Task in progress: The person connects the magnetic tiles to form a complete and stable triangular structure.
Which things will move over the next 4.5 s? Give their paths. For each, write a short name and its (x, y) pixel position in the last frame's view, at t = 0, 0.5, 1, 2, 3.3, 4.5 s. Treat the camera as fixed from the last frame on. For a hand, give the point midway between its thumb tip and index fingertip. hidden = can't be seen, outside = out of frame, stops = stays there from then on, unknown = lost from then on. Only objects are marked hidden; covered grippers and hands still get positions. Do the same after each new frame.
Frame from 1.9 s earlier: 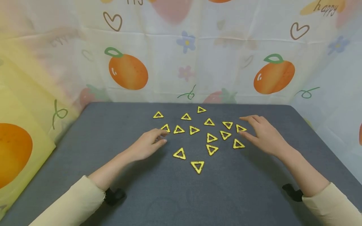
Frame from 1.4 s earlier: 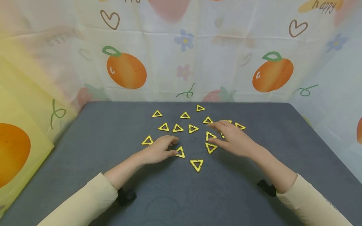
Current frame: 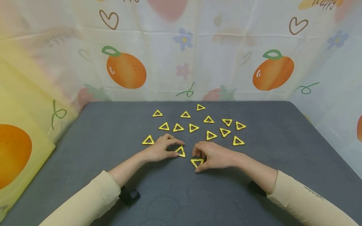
yellow and red triangular magnetic tile: (180, 152) (180, 152) (179, 152) (183, 167) (187, 171) (187, 171)
left hand: (179, 149) (179, 149) (178, 150) (180, 163) (183, 169) (182, 169)

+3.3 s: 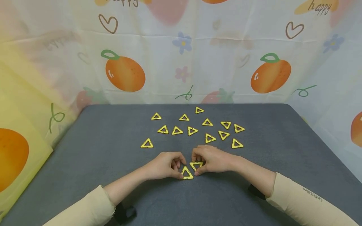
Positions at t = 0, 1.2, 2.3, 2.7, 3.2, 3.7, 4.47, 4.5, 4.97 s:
yellow and red triangular magnetic tile: (196, 166) (194, 165) (190, 167) stops
left hand: (182, 171) (181, 172) (180, 173) (180, 173) (179, 173) (175, 165) (146, 138) stops
right hand: (191, 168) (190, 163) (185, 170) stops

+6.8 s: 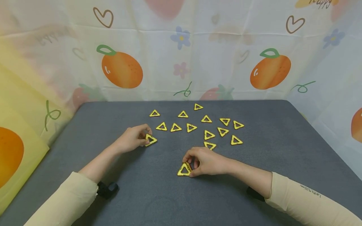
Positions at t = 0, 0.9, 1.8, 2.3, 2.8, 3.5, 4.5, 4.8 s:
yellow and red triangular magnetic tile: (150, 140) (173, 157) (178, 165) (180, 165) stops
left hand: (148, 139) (170, 157) (175, 166) (177, 167) (179, 168) (181, 169) (177, 169) (175, 167)

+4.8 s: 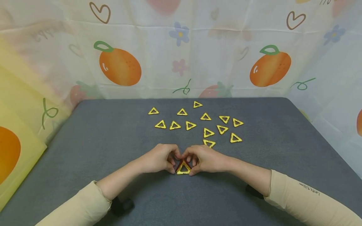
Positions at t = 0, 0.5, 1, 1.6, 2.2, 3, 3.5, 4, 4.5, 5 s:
yellow and red triangular magnetic tile: (161, 125) (161, 125) (161, 125) (161, 125) (161, 125) (158, 128) (164, 130) (174, 136) (188, 150) (189, 161)
left hand: (174, 165) (162, 145) (154, 125) (158, 120) (160, 121) (157, 127) (165, 131) (173, 138) (184, 151) (186, 158)

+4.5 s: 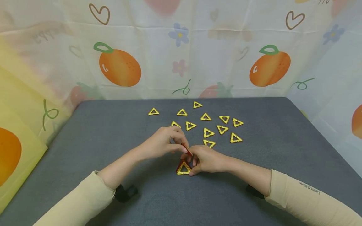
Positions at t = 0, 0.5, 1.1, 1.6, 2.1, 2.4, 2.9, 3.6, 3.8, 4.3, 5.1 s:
yellow and red triangular magnetic tile: (184, 169) (184, 169) (184, 169) (184, 169) (184, 169) (184, 171) (184, 170) (179, 156) (172, 145) (152, 119) (135, 114)
yellow and red triangular magnetic tile: (187, 165) (188, 167) (188, 166) (188, 166) (188, 165) (187, 165) (187, 165) (182, 151) (175, 140) (155, 115) (137, 110)
yellow and red triangular magnetic tile: (180, 165) hidden hidden hidden hidden (182, 165) (182, 165) (177, 151) (170, 140) (149, 115) (132, 110)
yellow and red triangular magnetic tile: (187, 150) (189, 161) (186, 167) (185, 168) (185, 168) (184, 167) (184, 167) (179, 154) (172, 142) (152, 117) (134, 112)
left hand: (184, 151) (186, 158) (183, 163) (182, 164) (181, 166) (178, 167) (177, 169) (173, 154) (166, 143) (146, 117) (129, 111)
right hand: (183, 167) (183, 167) (185, 168) (185, 168) (183, 168) (184, 167) (185, 170) (180, 156) (173, 144) (155, 118) (139, 116)

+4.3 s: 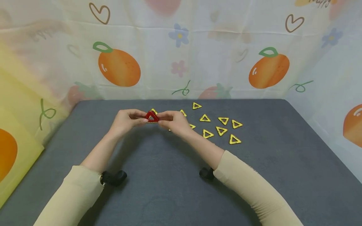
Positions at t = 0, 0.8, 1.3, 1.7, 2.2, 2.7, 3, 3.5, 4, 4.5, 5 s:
yellow and red triangular magnetic tile: (152, 119) (134, 114) (132, 117) (132, 119) (133, 119) (139, 119) (140, 119) (139, 120) (139, 120) hidden hidden
yellow and red triangular magnetic tile: (154, 116) (136, 111) (134, 114) (135, 116) (135, 115) (141, 115) (142, 116) (142, 117) (142, 117) hidden hidden
yellow and red triangular magnetic tile: (149, 116) (131, 110) (129, 114) (130, 115) (131, 115) (136, 114) (137, 115) (137, 116) (137, 116) hidden hidden
yellow and red triangular magnetic tile: (152, 117) (134, 112) (132, 115) (132, 117) (133, 117) (139, 117) (140, 117) (140, 118) (140, 118) hidden hidden
left hand: (145, 118) (128, 112) (126, 115) (126, 116) (127, 117) (132, 116) (133, 117) (133, 114) (138, 109) (147, 115) (148, 119)
right hand: (154, 119) (138, 117) (135, 120) (134, 121) (135, 121) (141, 119) (142, 120) (141, 115) (146, 105) (176, 113) (214, 118)

